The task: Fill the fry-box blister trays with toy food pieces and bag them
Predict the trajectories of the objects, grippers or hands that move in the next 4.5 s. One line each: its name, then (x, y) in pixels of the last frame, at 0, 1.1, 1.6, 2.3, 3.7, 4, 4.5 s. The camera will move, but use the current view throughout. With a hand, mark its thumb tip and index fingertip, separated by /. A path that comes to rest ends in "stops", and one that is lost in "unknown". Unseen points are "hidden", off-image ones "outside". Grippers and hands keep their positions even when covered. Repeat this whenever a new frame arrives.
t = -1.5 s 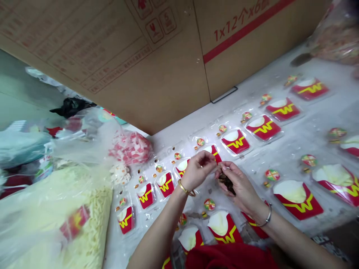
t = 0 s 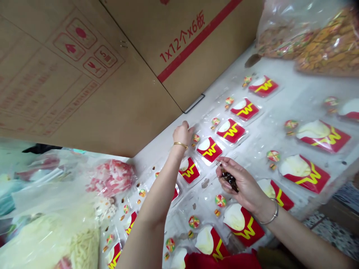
handful of brown toy cola bottles: (229, 179) (258, 166) (267, 166) (300, 145) (343, 130) (356, 136) outside
brown toy cola bottle: hidden hidden hidden hidden hidden (352, 107) (333, 98)
left hand: (193, 128)/(190, 128) (209, 114)/(212, 113) (205, 117)/(205, 117) (232, 85)/(228, 88) (342, 103)/(341, 100) outside/(356, 100) (319, 82)/(312, 74)
right hand: (224, 164)/(221, 163) (251, 154)/(248, 153) (257, 154)/(253, 151) (298, 127)/(294, 137) outside/(318, 120) outside/(328, 123) outside/(346, 114)

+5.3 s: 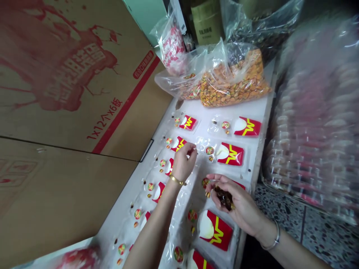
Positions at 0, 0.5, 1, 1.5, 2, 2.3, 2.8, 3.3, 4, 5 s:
handful of brown toy cola bottles: (224, 197) (227, 201) (219, 228) (228, 238) outside outside outside outside outside outside
brown toy cola bottle: (196, 149) (204, 148) stops
left hand: (196, 151)/(197, 150) (206, 157)/(206, 159) (191, 191)/(188, 189) (206, 201)/(203, 191) (177, 256)/(179, 251) (179, 222)/(179, 220) outside outside/(159, 268) (164, 254)/(166, 255) outside
right hand: (218, 183)/(211, 178) (220, 184)/(213, 176) (212, 209)/(208, 211) (220, 215)/(210, 211) outside/(192, 268) (197, 268)/outside outside outside outside outside

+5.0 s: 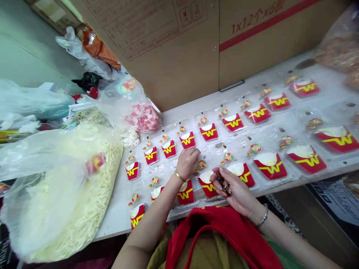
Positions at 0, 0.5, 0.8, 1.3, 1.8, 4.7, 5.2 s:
handful of brown toy cola bottles: (223, 184) (208, 190) (200, 192) (194, 192) (172, 201) hidden hidden
left hand: (199, 156)/(202, 155) (201, 181)/(202, 180) (172, 165)/(170, 167) (184, 175)/(187, 175) (155, 188)/(158, 190) unknown
right hand: (220, 169)/(216, 172) (202, 171)/(201, 183) (192, 180)/(190, 177) (185, 177)/(185, 169) (164, 184)/(164, 191) unknown

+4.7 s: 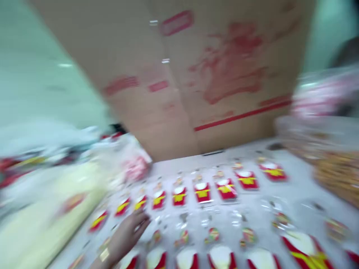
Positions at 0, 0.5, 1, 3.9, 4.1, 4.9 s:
handful of toy fried eggs: hidden hidden hidden (104, 171) (78, 188) (73, 262)

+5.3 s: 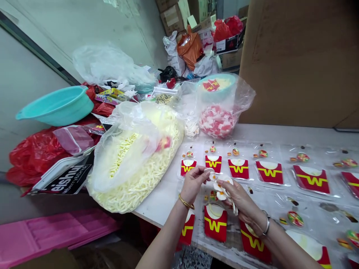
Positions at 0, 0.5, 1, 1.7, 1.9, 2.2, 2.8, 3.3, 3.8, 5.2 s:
handful of toy fried eggs: (223, 191) (224, 181) (228, 185) (233, 191) (236, 192) (240, 193) (244, 189) (244, 186) (261, 186) (321, 197)
toy fried egg: (212, 176) (216, 169) (203, 156) (192, 145) (190, 142) stops
toy fried egg: hidden hidden (216, 167) (216, 167) (216, 167) (217, 168) (213, 148) (211, 137) stops
left hand: (210, 171)/(209, 172) (220, 166)/(217, 168) (184, 151)/(189, 147) (191, 151)/(195, 146) (214, 163)/(214, 160) (217, 168)/(216, 167) (205, 145)/(212, 143) (232, 161)/(234, 157) (235, 142)/(236, 143) (264, 140)/(264, 139)
right hand: (219, 180)/(218, 183) (220, 169)/(218, 175) (224, 173)/(226, 179) (228, 180)/(227, 183) (231, 181)/(230, 184) (234, 182)/(232, 185) (238, 179)/(239, 183) (239, 177)/(236, 180) (258, 173)/(251, 178) (317, 182)/(307, 175)

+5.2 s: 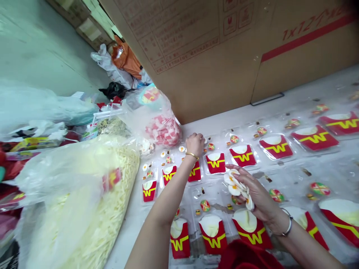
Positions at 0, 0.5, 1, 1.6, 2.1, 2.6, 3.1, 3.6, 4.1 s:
handful of toy fried eggs: (237, 187) (245, 180) (272, 177) (277, 177) (296, 171) (319, 165) (332, 166) outside outside
toy fried egg: hidden (237, 165) (225, 130) stops
toy fried egg: hidden hidden hidden (269, 159) (252, 118) stops
toy fried egg: hidden hidden hidden hidden hidden (296, 130) (282, 113) (301, 107) (325, 99)
left hand: (203, 139)/(203, 138) (241, 165)/(234, 166) (226, 129)/(224, 127) (275, 162)/(269, 160) (254, 118)/(251, 116) (301, 135)/(293, 131) (289, 110)/(280, 110) (299, 106)/(291, 103) outside/(342, 115)
right hand: (231, 174)/(228, 167) (244, 168)/(240, 160) (270, 161)/(265, 156) (281, 159)/(267, 150) (303, 154)/(287, 149) (329, 148)/(311, 146) (340, 148)/(319, 145) outside/(347, 135) outside

